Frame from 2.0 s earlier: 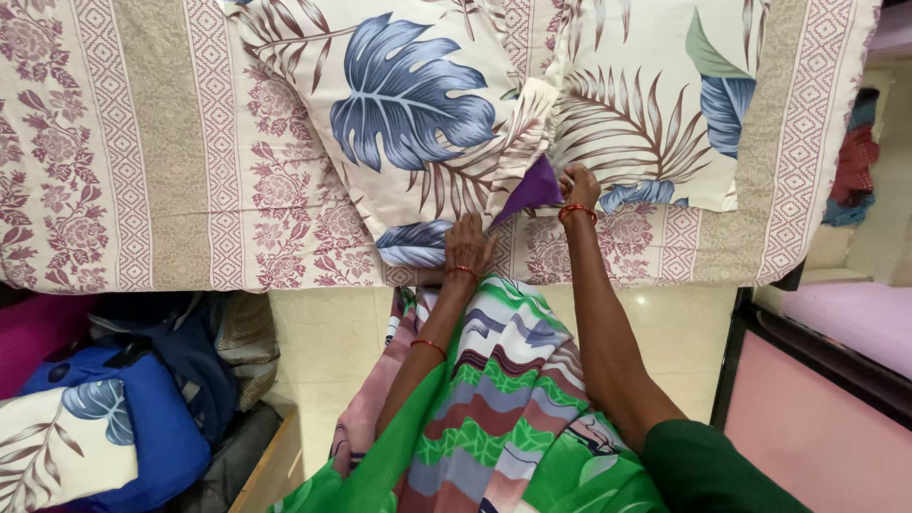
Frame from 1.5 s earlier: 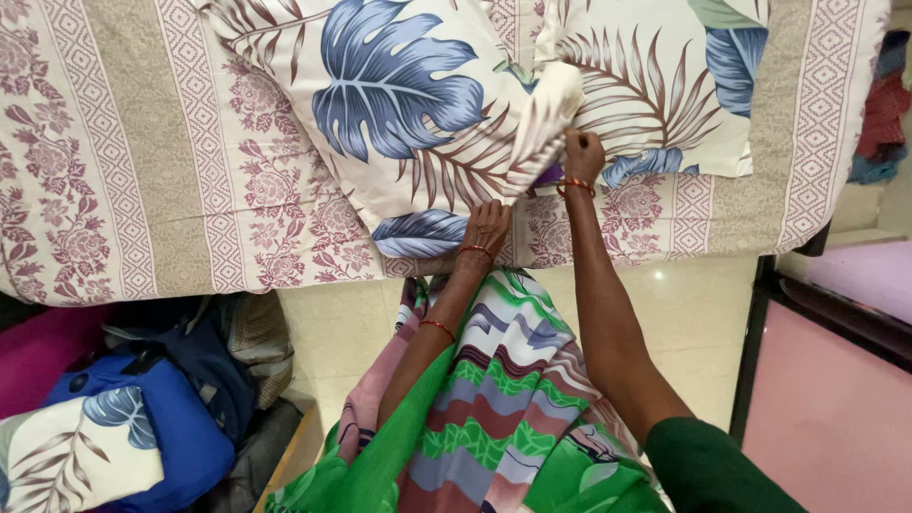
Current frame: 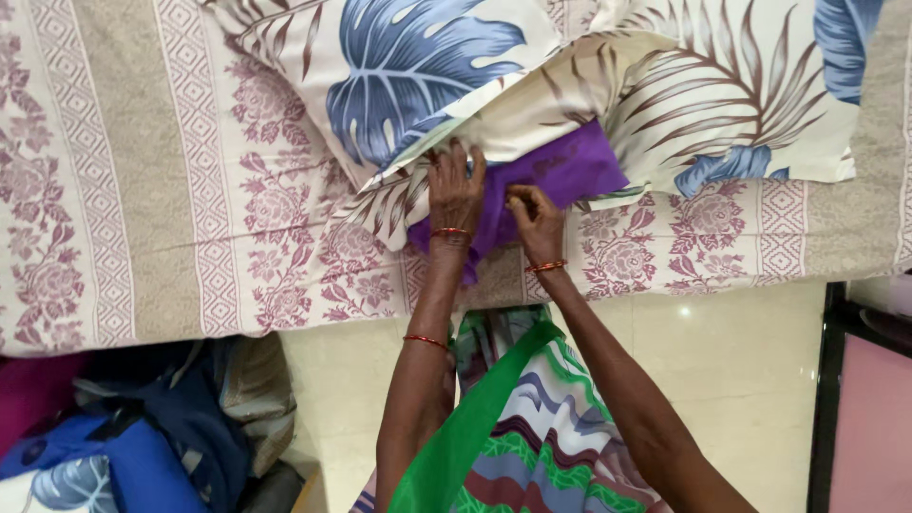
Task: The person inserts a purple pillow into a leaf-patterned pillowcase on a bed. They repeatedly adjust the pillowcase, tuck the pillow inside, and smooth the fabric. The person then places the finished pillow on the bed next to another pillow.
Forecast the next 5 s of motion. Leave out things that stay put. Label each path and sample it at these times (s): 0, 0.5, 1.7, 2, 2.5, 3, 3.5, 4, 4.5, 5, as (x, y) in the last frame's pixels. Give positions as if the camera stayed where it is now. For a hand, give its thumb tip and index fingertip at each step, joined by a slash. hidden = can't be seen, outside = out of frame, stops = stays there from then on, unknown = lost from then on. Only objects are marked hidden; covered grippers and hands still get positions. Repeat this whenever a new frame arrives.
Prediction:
leaf-patterned pillowcase: (420, 86) (423, 50) (423, 78) (431, 74) (421, 105) (434, 101) (424, 114) (424, 117) (422, 124) (408, 64)
purple pillow: (534, 178) (523, 160) (561, 191) (539, 208) (555, 225) hidden hidden hidden hidden hidden
left hand: (474, 168)/(473, 147) (460, 123)/(457, 111) (515, 191)/(523, 176) (431, 216)/(437, 188) (419, 272)/(426, 253) (441, 259)/(438, 254) (391, 263)/(399, 262) (357, 190)/(360, 209) (351, 224)/(356, 242) (412, 98)/(368, 76)
right hand: (514, 200)/(514, 190) (594, 68)/(594, 45) (630, 77)/(586, 58) (665, 139)/(617, 118) (597, 155)/(600, 146) (580, 182)/(578, 174) (561, 213)/(553, 210) (631, 125)/(618, 127) (594, 130)/(596, 133) (462, 114)/(469, 69)

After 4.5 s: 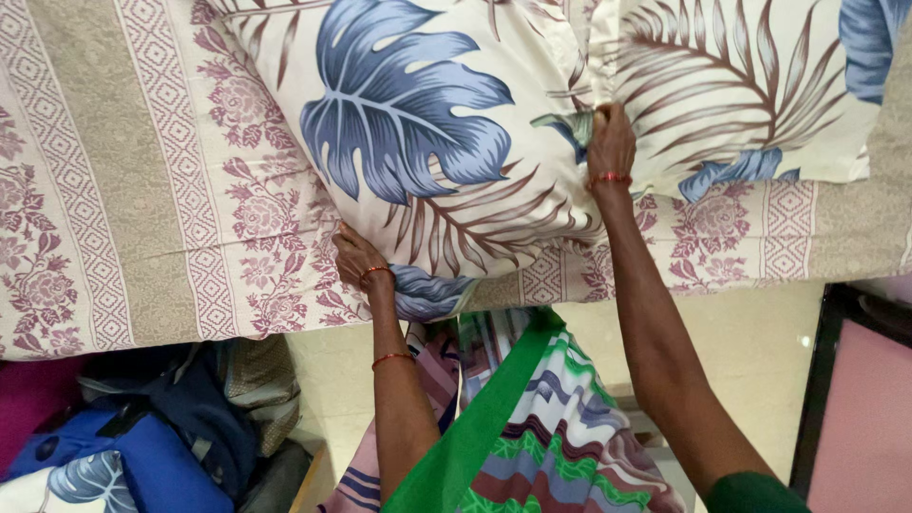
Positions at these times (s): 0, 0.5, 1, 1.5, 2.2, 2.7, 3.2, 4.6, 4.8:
leaf-patterned pillowcase: (413, 114) (395, 54) (401, 52) (398, 48) outside outside (494, 20) (520, 125) (522, 121)
purple pillow: hidden hidden hidden hidden (548, 164) (533, 184) (560, 195) hidden hidden
left hand: (344, 224)/(351, 240) (401, 93)/(351, 70) (391, 103)/(351, 83) (369, 89)/(329, 66) (319, 89)/(333, 90) (523, 184)/(487, 141) (488, 193)/(500, 183) (445, 196)/(435, 196) (426, 192)/(424, 176)
right hand: (600, 115)/(602, 117) (458, 109)/(464, 58) outside (516, 50)/(509, 50) (381, 126)/(367, 117) (543, 159)/(543, 122) (587, 121)/(575, 99) (677, 161)/(689, 150) (665, 144)/(679, 135)

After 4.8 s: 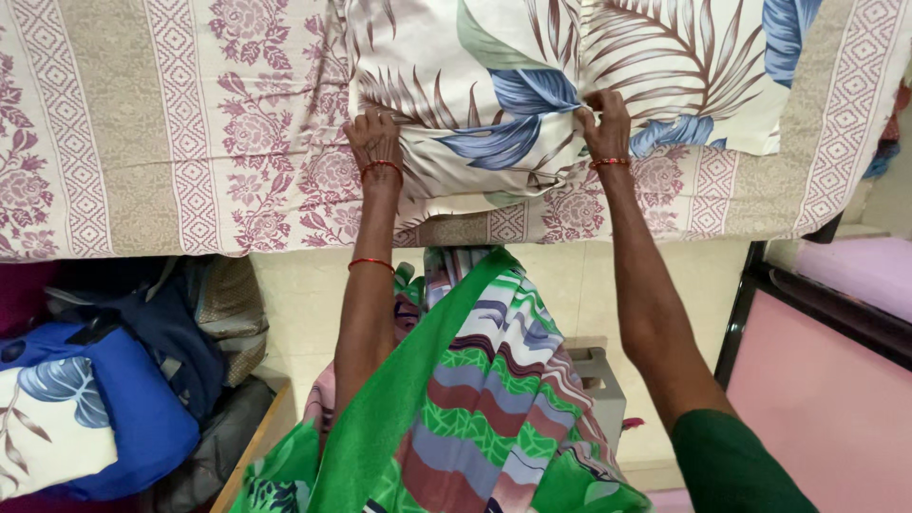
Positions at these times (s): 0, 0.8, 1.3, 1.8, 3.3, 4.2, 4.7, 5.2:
leaf-patterned pillowcase: (467, 78) (473, 11) outside outside (453, 55) (467, 36) (479, 37) (465, 24)
left hand: (384, 135)/(383, 121) (522, 132)/(485, 98) outside outside (392, 180)/(389, 174) (448, 132)/(412, 74) (453, 143)/(420, 83) (461, 78)/outside
right hand: (581, 108)/(592, 102) (563, 118)/(567, 111) outside outside (537, 165)/(542, 144) (479, 112)/(513, 57) (487, 111)/(521, 64) (454, 45)/outside

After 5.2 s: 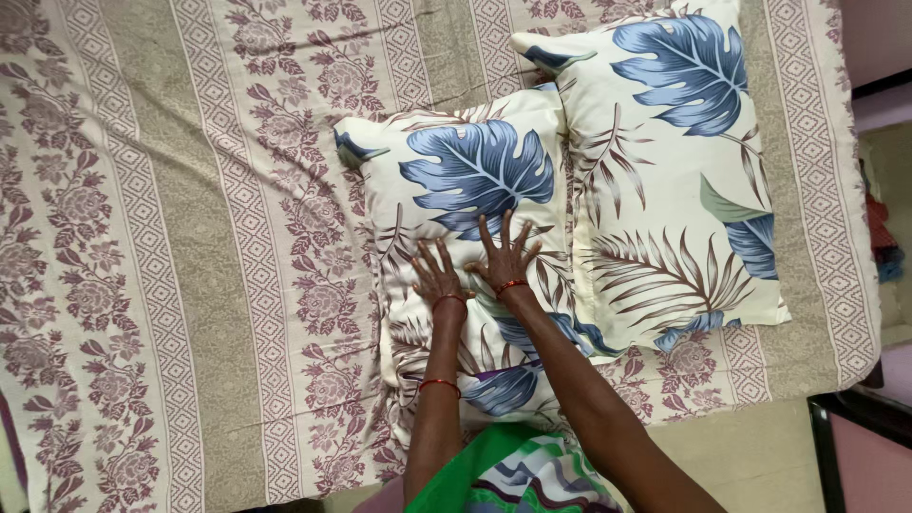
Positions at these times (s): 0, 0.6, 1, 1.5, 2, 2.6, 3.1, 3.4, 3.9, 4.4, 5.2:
leaf-patterned pillowcase: (473, 256) (463, 250) (453, 238) (453, 236) (453, 237) (458, 232) (453, 242) (463, 266) (469, 293) (488, 313) (492, 257)
purple pillow: (484, 376) (490, 364) (496, 359) (483, 370) (482, 374) (477, 374) (487, 386) (489, 389) (475, 360) (505, 359) hidden
left hand: (476, 294)/(436, 238) (448, 205)/(428, 183) (434, 206)/(410, 185) (430, 212)/(405, 193) (459, 190)/(453, 162) (362, 197)/(340, 182) (395, 255)/(373, 238) (371, 350)/(340, 334) (486, 391)/(478, 367) (472, 400)/(466, 381) (433, 348)/(412, 330)
right hand: (466, 270)/(483, 219) (453, 253)/(475, 209) (455, 200)/(459, 170) (463, 209)/(478, 179) (478, 211)/(486, 189) (483, 213)/(493, 191) (483, 214)/(495, 190) (546, 239)/(543, 221) (567, 366)/(565, 349) (566, 361)/(565, 351) (590, 316)/(600, 299)

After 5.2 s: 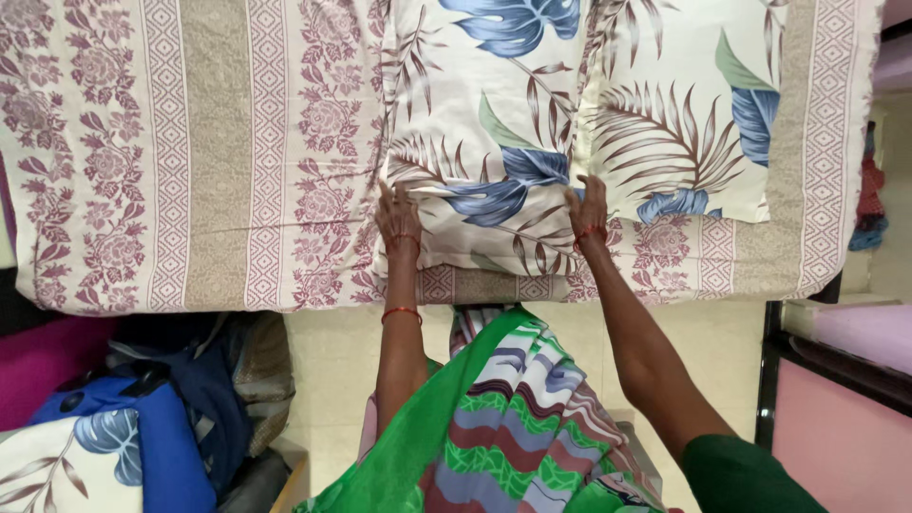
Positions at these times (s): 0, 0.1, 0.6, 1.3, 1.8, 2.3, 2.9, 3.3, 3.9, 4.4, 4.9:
leaf-patterned pillowcase: (484, 114) (481, 110) (489, 115) (510, 154) (512, 174) (522, 159) (517, 136) (516, 128) (512, 129) (509, 129) (477, 107)
left hand: (415, 202)/(397, 180) (409, 206)/(374, 193) (430, 204)/(418, 213) (622, 260)/(616, 259) (492, 294)/(489, 257) (507, 232)/(509, 195) (519, 221)/(498, 152) (516, 219)/(493, 153) (481, 71)/(440, 63) (443, 2)/(441, 15) (386, 21)/(372, 17)
right hand: (567, 189)/(581, 173) (580, 202)/(596, 201) (548, 209)/(577, 209) (592, 244)/(556, 237) (572, 264)/(597, 240) (535, 218)/(551, 188) (529, 149)/(550, 122) (531, 62)/(541, 33) (552, 102)/(571, 78) (554, 100)/(571, 80) (533, 88)/(549, 65)

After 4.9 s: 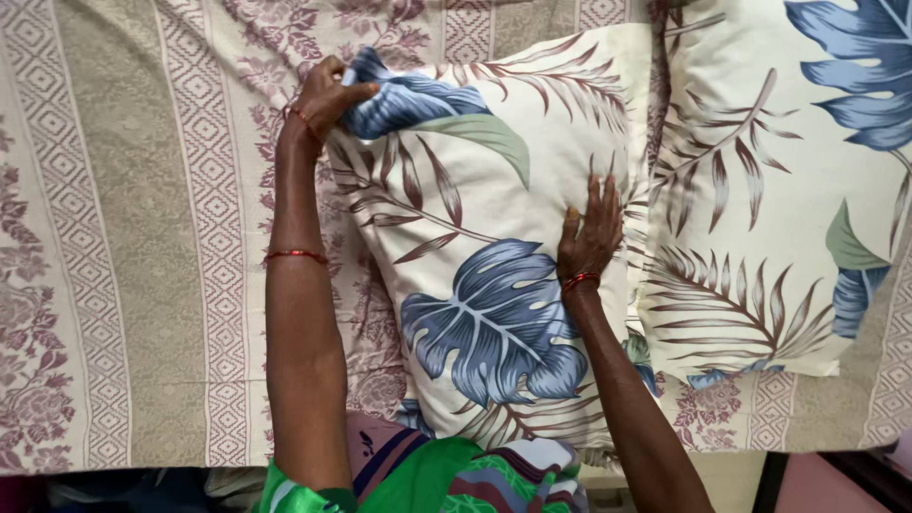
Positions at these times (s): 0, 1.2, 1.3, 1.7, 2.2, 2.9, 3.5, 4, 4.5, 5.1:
leaf-patterned pillowcase: (499, 242) (517, 287) (511, 306) (509, 286) (518, 269) (486, 229) (427, 249) (427, 249) (427, 249) hidden
pink floral striped bedsheet: (228, 242) (228, 242) (228, 242) (228, 242) (228, 242) (228, 242) (228, 242) (228, 242) (228, 242) (165, 285)
left hand: (370, 88)/(349, 78) (532, 405)/(516, 358) (533, 413)/(516, 369) (482, 421)/(465, 383) (442, 379)/(409, 355) (397, 317)/(372, 303) (191, 348)/(178, 329) outside outside outside
right hand: (573, 207)/(598, 177) (574, 331)/(601, 300) (587, 344)/(610, 314) (627, 404)/(636, 380) (625, 371)/(643, 347) (586, 319)/(576, 325) (273, 356)/(257, 333) (176, 348)/(163, 328) outside outside

